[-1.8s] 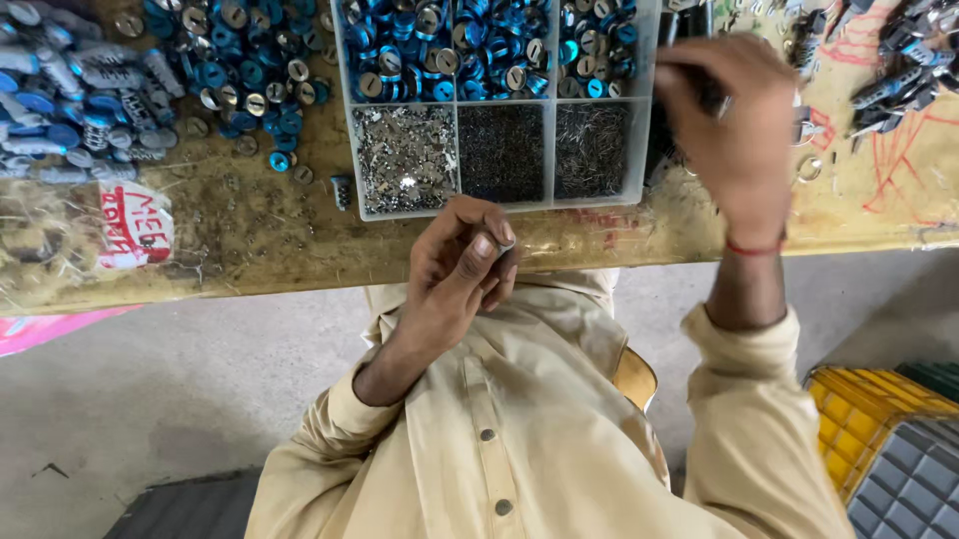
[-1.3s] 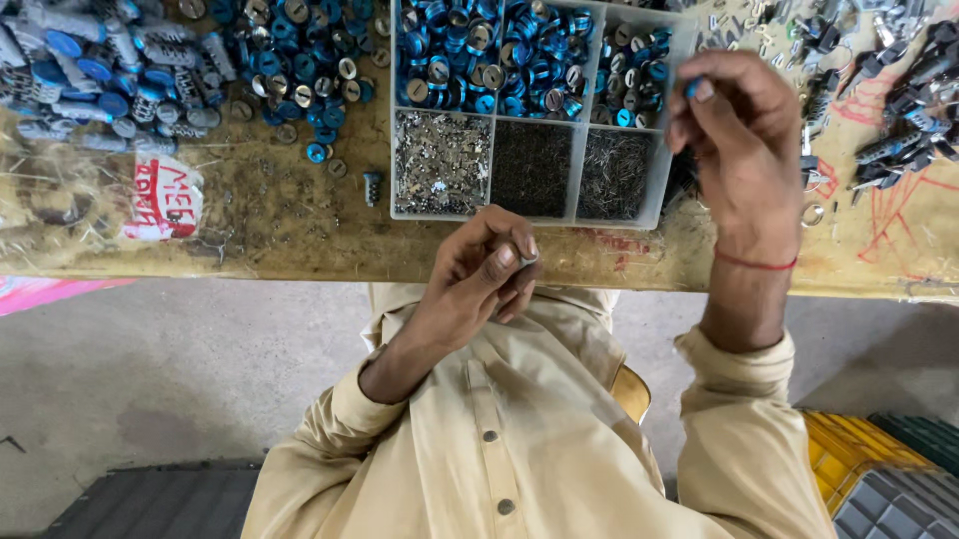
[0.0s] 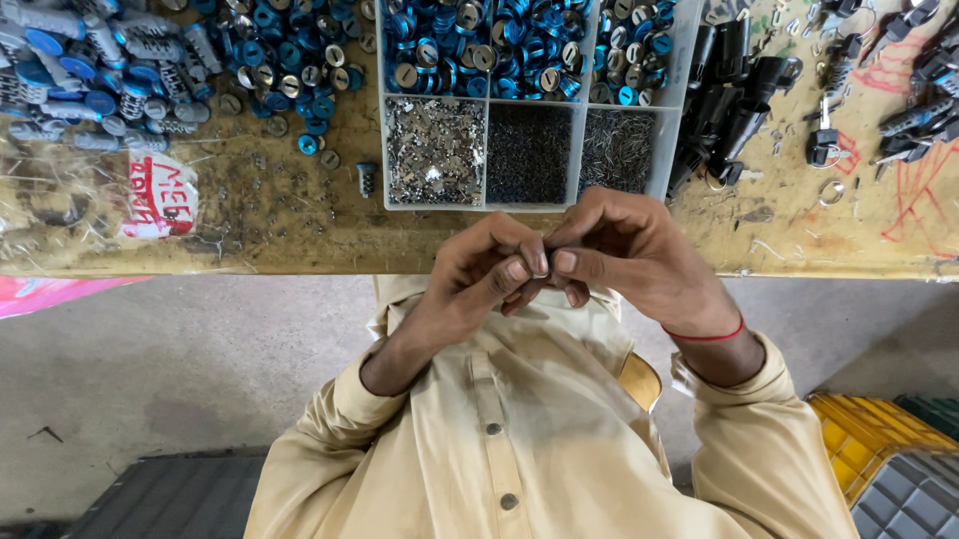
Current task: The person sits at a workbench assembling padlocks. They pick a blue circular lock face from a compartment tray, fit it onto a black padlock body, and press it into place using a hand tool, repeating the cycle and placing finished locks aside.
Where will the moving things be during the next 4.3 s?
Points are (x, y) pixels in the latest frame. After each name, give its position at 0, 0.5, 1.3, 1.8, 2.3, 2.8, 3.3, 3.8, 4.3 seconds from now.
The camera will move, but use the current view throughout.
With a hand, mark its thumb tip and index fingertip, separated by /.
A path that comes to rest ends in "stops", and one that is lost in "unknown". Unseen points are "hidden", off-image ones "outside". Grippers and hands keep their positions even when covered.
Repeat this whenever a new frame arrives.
grey metal lock cylinder: (539, 275) (539, 269) (548, 252) hidden hidden hidden hidden hidden hidden
black-headed keys on a ring: (823, 142) (823, 142) (800, 215) (562, 271) hidden hidden hidden hidden hidden
grey metal lock cylinder: hidden hidden hidden hidden hidden hidden (880, 86) (688, 177) (521, 257)
black-headed keys on a ring: hidden hidden hidden hidden hidden hidden hidden (536, 208) (511, 202)
left hand: (521, 267)/(535, 261) (545, 273)/(562, 245) (544, 248)/(564, 238) (533, 264)/(544, 250) (535, 258)/(565, 211) (536, 196)/(550, 143) (562, 217)/(587, 187) (534, 249)/(538, 219) (532, 281)/(535, 237)
right hand: (566, 257)/(562, 250) (564, 281)/(596, 219) (833, 210)/(818, 208) (548, 285)/(525, 225) (912, 52)/outside outside (953, 86)/(947, 94) (578, 267)/(579, 237) (599, 275)/(555, 239)

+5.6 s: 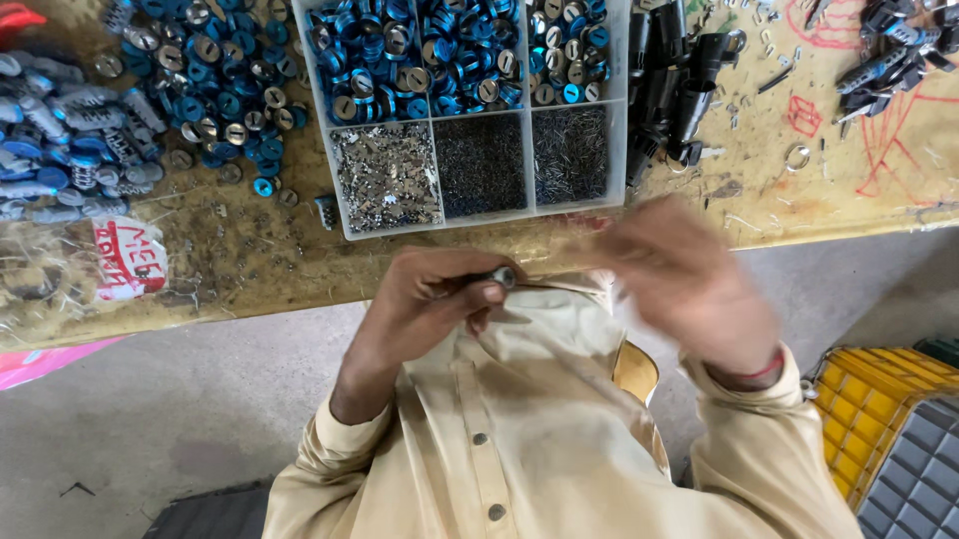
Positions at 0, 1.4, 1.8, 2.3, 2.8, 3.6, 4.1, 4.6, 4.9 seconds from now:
grey metal lock cylinder: (501, 277) (401, 452) (393, 422) (441, 326) (482, 297) (481, 302) (457, 278) (456, 300) (460, 300)
left hand: (500, 291)/(517, 271) (400, 482)/(416, 452) (393, 449)/(409, 418) (441, 343)/(461, 316) (477, 308)/(496, 298) (477, 309)/(494, 299) (456, 289)/(462, 249) (443, 300)/(453, 286) (450, 301)/(459, 287)
right hand: (643, 272)/(595, 254) (268, 277)/(246, 270) (375, 283)/(365, 273) (471, 257)/(460, 244) (511, 290)/(494, 276) (494, 297)/(490, 280) (490, 298)/(472, 280) unknown

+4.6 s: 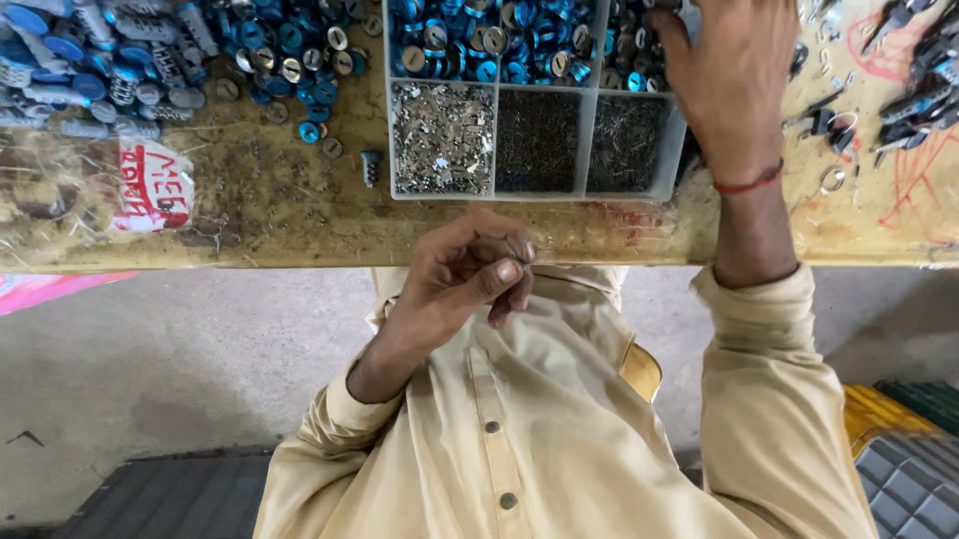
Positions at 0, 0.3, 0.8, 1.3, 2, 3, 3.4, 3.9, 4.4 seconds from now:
grey metal lock cylinder: (524, 266) (528, 267) (543, 283) (530, 278) (549, 276) (555, 274) (558, 268) (550, 281) (545, 292)
black-headed keys on a ring: (829, 126) (829, 126) (829, 126) (829, 126) (836, 125) (664, 224) (579, 273) (571, 285) hidden
blue circular lock face: hidden (645, 147) (558, 279) (540, 276) (564, 282) (570, 278) (568, 270) (559, 282) (555, 295)
left hand: (512, 264)/(522, 252) (519, 267)/(528, 254) (528, 291)/(537, 279) (536, 289)/(548, 241) (550, 286)/(567, 265) (560, 285)/(573, 265) (555, 275)/(568, 264) (549, 288)/(558, 277) (546, 297)/(558, 280)

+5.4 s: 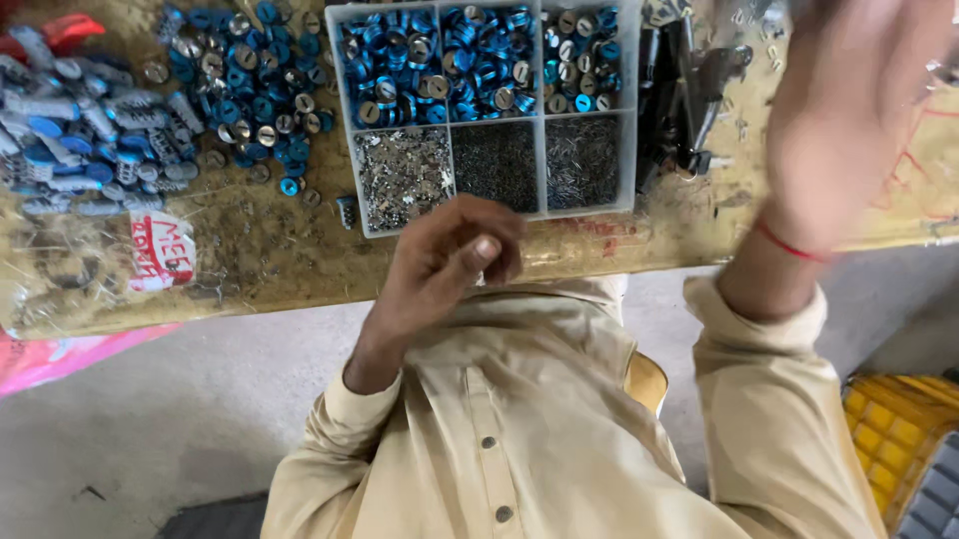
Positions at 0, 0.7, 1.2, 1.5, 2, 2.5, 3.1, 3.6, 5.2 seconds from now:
grey metal lock cylinder: hidden hidden hidden (900, 57) (817, 133) (569, 253) (523, 268) (463, 277) (234, 290)
blue circular lock face: hidden hidden hidden hidden (847, 130) (591, 255) (542, 271) (477, 278) hidden
black-headed key: hidden hidden hidden hidden hidden (616, 261) (549, 272) (498, 279) hidden
left hand: (492, 244)/(514, 229) (460, 188)/(480, 176) (466, 185)/(486, 178) (466, 185)/(486, 179) (518, 208)/(541, 186) (579, 268)/(579, 232) (533, 275)/(550, 255) (455, 282)/(483, 262) (214, 306)/(250, 272)

